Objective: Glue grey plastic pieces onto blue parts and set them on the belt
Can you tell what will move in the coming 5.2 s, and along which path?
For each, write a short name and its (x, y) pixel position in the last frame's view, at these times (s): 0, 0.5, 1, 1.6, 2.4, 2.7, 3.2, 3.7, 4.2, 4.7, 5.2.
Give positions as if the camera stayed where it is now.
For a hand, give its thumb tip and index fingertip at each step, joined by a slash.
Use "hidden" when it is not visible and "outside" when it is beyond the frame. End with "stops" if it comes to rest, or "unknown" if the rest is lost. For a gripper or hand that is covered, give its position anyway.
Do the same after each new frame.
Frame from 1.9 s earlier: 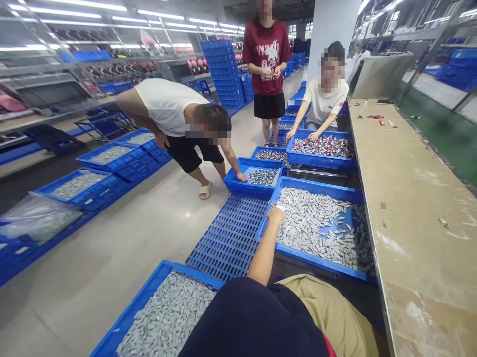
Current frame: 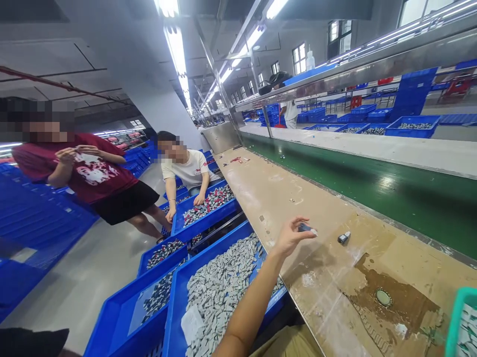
blue plastic part with white tip: (306, 229) (408, 262) (383, 253) (357, 221) (380, 230) (380, 231) (368, 229) (366, 235) (378, 259) (380, 261) (379, 251)
small grey plastic piece: hidden hidden (449, 323) (381, 283) (374, 284) (374, 282) (374, 273) (396, 274) (389, 269) (388, 267) (385, 264)
left hand: (315, 235)/(307, 221) (409, 289)/(407, 268) (397, 292)/(390, 273) (362, 223)/(366, 223) (373, 230)/(368, 230) (373, 231)/(370, 230) (368, 230)/(371, 230) (375, 246)/(377, 243) (381, 276)/(387, 271) (388, 281)/(387, 272) (389, 276)/(383, 267)

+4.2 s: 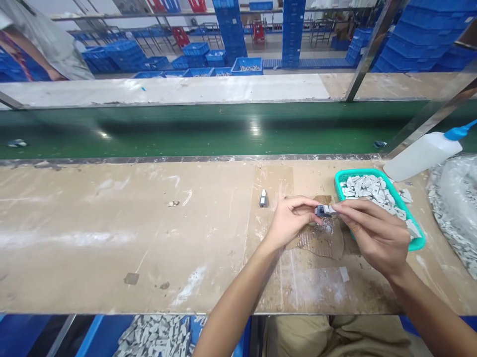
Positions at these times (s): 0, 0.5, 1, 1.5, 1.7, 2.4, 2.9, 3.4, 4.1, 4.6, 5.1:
blue plastic part with white tip: (321, 211) (324, 209) (333, 206) (297, 198) (273, 185) (269, 138) (188, 155) stops
blue plastic part with white tip: (263, 199) (263, 199) (263, 199) (263, 199) (263, 199) (263, 199) (266, 198) (274, 171) hidden hidden hidden
blue plastic part with white tip: (380, 145) (380, 145) (380, 145) (380, 145) (380, 145) (380, 145) (380, 145) (380, 145) (316, 164) (282, 184) (269, 194)
small grey plastic piece: (328, 209) (323, 207) (316, 204) (287, 189) (268, 177) (272, 138) hidden hidden hidden hidden hidden
small grey plastic piece: hidden hidden hidden hidden hidden hidden hidden (380, 195) (369, 196) (329, 211) (312, 217)
left hand: (320, 219)/(322, 210) (326, 218)/(320, 209) (324, 213)/(315, 207) (291, 201)/(285, 190) (270, 185)/(266, 175) (267, 137)/(264, 133) (260, 206)/(272, 202) (287, 170)/(280, 169) (285, 173)/(287, 167) (282, 184)/(277, 180) (274, 186)/(274, 182)
right hand: (345, 215)/(337, 207) (343, 216)/(330, 207) (338, 216)/(317, 205) (391, 190)/(377, 176) (388, 191)/(377, 181) (363, 206)/(357, 201) (379, 204)/(364, 198) (389, 196)/(367, 191) (375, 200)/(357, 196) (334, 213)/(327, 207) (320, 220)/(315, 218)

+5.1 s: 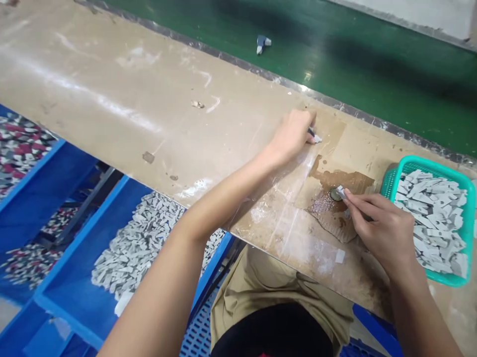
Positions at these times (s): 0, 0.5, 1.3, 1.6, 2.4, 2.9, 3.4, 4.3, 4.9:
blue plastic part with white tip: (312, 134) (324, 128) (313, 147) (322, 150) (358, 191) (357, 196) (344, 191) (295, 169) (317, 86)
small grey plastic piece: (341, 191) (335, 191) (340, 187) (342, 189) (371, 194) (363, 192) (350, 185) (320, 158) (345, 85)
left hand: (311, 138)/(314, 132) (323, 125)/(335, 117) (314, 147)/(338, 129) (330, 151)/(337, 139) (354, 204)/(351, 185) (357, 206)/(353, 189) (358, 200)/(348, 185) (321, 161)/(317, 155) (340, 80)/(338, 75)
right hand: (349, 199)/(344, 194) (344, 200)/(337, 195) (351, 200)/(340, 187) (354, 199)/(342, 188) (377, 208)/(393, 192) (372, 209)/(382, 193) (363, 208)/(354, 189) (473, 209)/outside (410, 202)/(399, 196)

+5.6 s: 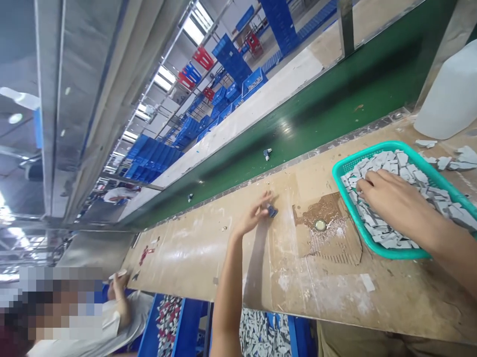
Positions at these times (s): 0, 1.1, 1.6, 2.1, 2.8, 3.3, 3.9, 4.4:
blue plastic part with white tip: (271, 211) (275, 217) (265, 223) (269, 221) (268, 227) (266, 222) (284, 230) (285, 236)
small grey plastic piece: hidden (316, 219) (316, 224) (313, 225) (313, 226) (306, 218) (301, 224) (298, 228)
left hand: (269, 207)/(273, 196) (280, 218)/(286, 208) (281, 215)/(282, 210) (285, 209)/(288, 204) (288, 213)/(289, 209) (284, 208)/(285, 207) (306, 232)/(300, 223) (308, 239)/(304, 229)
right hand: (363, 188)/(366, 199) (314, 222)/(314, 215) (320, 225)/(314, 216) (318, 228)/(314, 223) (316, 229)/(315, 226) (315, 224)/(305, 221) (314, 225)/(296, 223) (312, 230)/(295, 229)

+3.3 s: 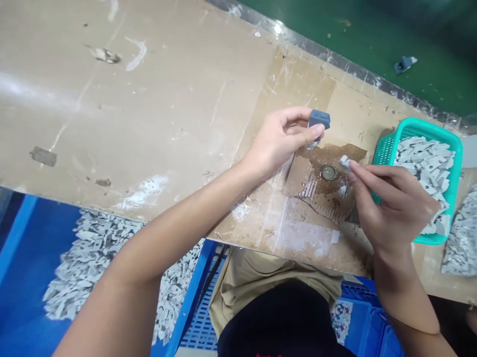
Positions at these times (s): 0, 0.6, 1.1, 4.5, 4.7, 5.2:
blue plastic part with white tip: (319, 122) (382, 161) (425, 175) hidden hidden hidden
blue plastic part with white tip: (405, 64) (405, 64) (405, 64) (327, 140) (332, 149) (334, 156)
small grey plastic piece: (345, 162) (371, 169) (357, 171) hidden hidden hidden
small grey plastic piece: hidden hidden hidden hidden (441, 160) (390, 171)
left hand: (327, 127)/(324, 125) (341, 180)/(347, 165) (352, 192)/(353, 176) (354, 155)/(326, 131) (357, 162)/(333, 138) (353, 174)/(339, 149)
right hand: (351, 177)/(344, 166) (378, 180)/(391, 165) (369, 185)/(369, 172) (436, 172)/(413, 165) (469, 166)/(411, 160) (388, 185)/(365, 157)

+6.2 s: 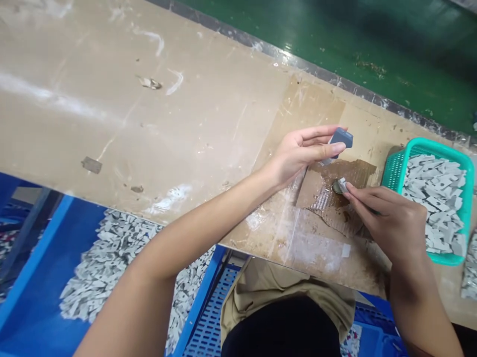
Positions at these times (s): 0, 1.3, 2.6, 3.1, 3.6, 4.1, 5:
blue plastic part with white tip: (341, 140) (362, 178) (376, 187) (369, 180) (344, 154) (328, 45) (339, 16)
blue plastic part with white tip: (451, 58) (451, 58) (451, 58) (451, 58) (451, 58) (451, 58) (415, 81)
small grey plastic piece: (342, 184) (398, 182) (359, 183) (348, 174) (321, 141) (319, 48) hidden
left hand: (348, 150)/(346, 133) (356, 189)/(355, 177) (365, 203)/(359, 185) (350, 195)/(346, 178) (320, 153)/(321, 140) (316, 47)/(309, 38) (353, 68)/(360, 71)
right hand: (348, 195)/(345, 191) (401, 194)/(432, 177) (386, 200)/(372, 181) (377, 195)/(351, 178) (431, 194)/(407, 187) (386, 203)/(377, 201) (384, 204)/(379, 202)

